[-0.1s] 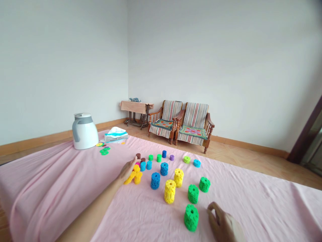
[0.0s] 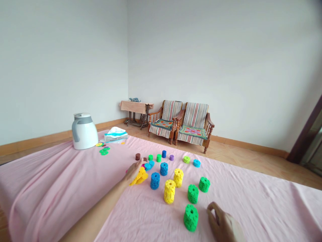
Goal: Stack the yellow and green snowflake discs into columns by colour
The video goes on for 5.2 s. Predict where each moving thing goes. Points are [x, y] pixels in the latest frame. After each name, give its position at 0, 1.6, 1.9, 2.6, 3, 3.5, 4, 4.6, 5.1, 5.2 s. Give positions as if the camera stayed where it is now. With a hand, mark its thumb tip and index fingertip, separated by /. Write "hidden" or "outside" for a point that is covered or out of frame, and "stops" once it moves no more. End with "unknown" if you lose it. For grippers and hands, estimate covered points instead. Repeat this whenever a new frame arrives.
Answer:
green disc stack: [191, 217] [191, 217] [191, 217] [191, 217] [187, 216] [188, 211] [184, 199] hidden hidden hidden
green disc stack: [193, 194] [193, 194] [193, 194] [193, 194] [183, 190] hidden hidden hidden hidden hidden
green disc stack: [204, 184] [204, 184] [204, 184] [205, 183] [187, 176] hidden hidden hidden hidden hidden
tall yellow disc stack: [178, 177] [178, 177] [178, 177] [188, 183] [177, 176] hidden hidden hidden hidden hidden
blue disc stack: [155, 181] [155, 181] [155, 181] [180, 190] hidden hidden hidden hidden hidden hidden
blue disc stack: [164, 169] [168, 168] [171, 173] hidden hidden hidden hidden hidden hidden hidden
pile of mixed snowflake discs: hidden [153, 182] [156, 185] [159, 181] [165, 184] [162, 184] [162, 185] [173, 195] [173, 191] [173, 191]
left hand: [147, 160]/[148, 161] [161, 152]/[164, 159] [170, 162]/[177, 165] [176, 220]/[186, 193] [170, 186]/[174, 174] [145, 166]/[146, 161] [148, 179]/[148, 168] [174, 194]/[172, 175] [168, 158]/[168, 150] [167, 158]/[167, 147]

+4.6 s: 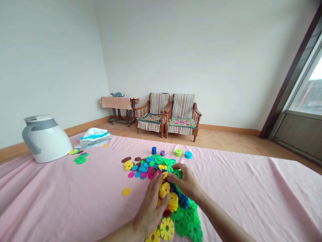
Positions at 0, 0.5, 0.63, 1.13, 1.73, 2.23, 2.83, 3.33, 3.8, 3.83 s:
lime disc stack: [178, 153] [178, 153] [178, 153] [177, 152] [183, 159] hidden hidden hidden hidden hidden
light blue disc stack: [188, 155] [188, 155] [188, 155] [188, 160] [187, 167] hidden hidden hidden hidden hidden
pile of mixed snowflake discs: [167, 193] [167, 188] [167, 188] [167, 188] [167, 188] [167, 188] [164, 190] [166, 191] [169, 183] [169, 183]
left hand: [167, 196]/[163, 175] [158, 156]/[157, 147] [158, 155]/[157, 144] [165, 156]/[166, 152] [161, 160]/[164, 156] [152, 157]/[154, 155] [155, 161]/[155, 160] [162, 161]/[163, 168] stops
right hand: [171, 173]/[172, 169] [188, 157]/[190, 150] [186, 158]/[189, 148] [176, 159]/[176, 150] [184, 166]/[181, 160] [182, 161]/[179, 158] [174, 164]/[179, 165] [179, 160]/[178, 161] [206, 164]/[210, 158] [206, 164]/[211, 158]

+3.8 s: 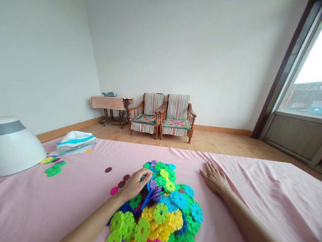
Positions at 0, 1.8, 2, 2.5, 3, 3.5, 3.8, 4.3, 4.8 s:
right hand: [201, 171]/[206, 163] [220, 163]/[221, 166] [219, 161]/[220, 164] [227, 167]/[229, 169] [241, 178]/[251, 177] [239, 171]/[251, 169] [247, 169]/[264, 174] [256, 168]/[268, 171] [213, 171]/[216, 167]

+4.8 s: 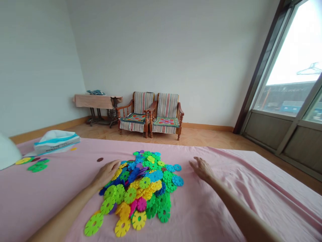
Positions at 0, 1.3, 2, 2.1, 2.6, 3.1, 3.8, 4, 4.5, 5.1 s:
pile of mixed snowflake discs: [141, 188] [140, 190] [144, 187] [143, 186] [141, 189] [142, 190] [149, 194] [152, 191] [152, 194] [146, 203]
left hand: [121, 164]/[123, 162] [118, 218]/[124, 171] [147, 187]/[147, 167] [149, 185]/[149, 164] [144, 151]/[145, 150] [151, 160]/[150, 157] [163, 167]/[167, 161] [164, 158]/[162, 152] [159, 175]/[164, 164] [100, 217]/[121, 175]
right hand: [191, 162]/[194, 158] [169, 206]/[167, 172] [159, 185]/[155, 166] [159, 183]/[155, 165] [159, 174]/[156, 171] [158, 184]/[161, 164] [177, 161]/[175, 162] [180, 162]/[177, 164] [178, 163]/[176, 165] [175, 167]/[175, 164]

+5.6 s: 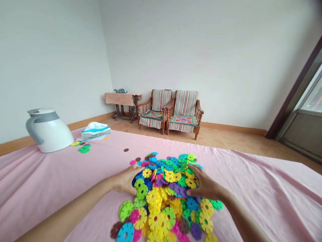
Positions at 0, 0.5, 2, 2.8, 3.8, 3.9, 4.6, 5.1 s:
pile of mixed snowflake discs: [164, 195] [172, 195] [175, 194] [181, 197] [179, 195] [177, 199] [175, 203] [169, 196]
left hand: [137, 198]/[149, 170] [169, 190]/[176, 164] [163, 182]/[167, 159] [200, 182]/[203, 166] [183, 167]/[181, 170] [175, 172]/[177, 170] [141, 233]/[147, 188] [161, 208]/[165, 170]
right hand: [188, 193]/[188, 164] [187, 186]/[184, 162] [195, 180]/[195, 163] [200, 183]/[192, 166] [201, 176]/[195, 169] [200, 177]/[194, 168] outside/[214, 194] [172, 202]/[168, 170]

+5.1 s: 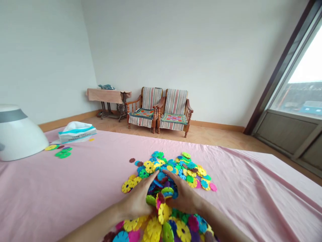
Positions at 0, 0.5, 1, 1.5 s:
left hand: [157, 210]/[160, 170] [140, 194]/[146, 175] [139, 200]/[147, 176] [152, 167]/[154, 160]
right hand: [168, 203]/[163, 171] [167, 191]/[158, 180] [176, 189]/[171, 160] [165, 171]/[163, 170]

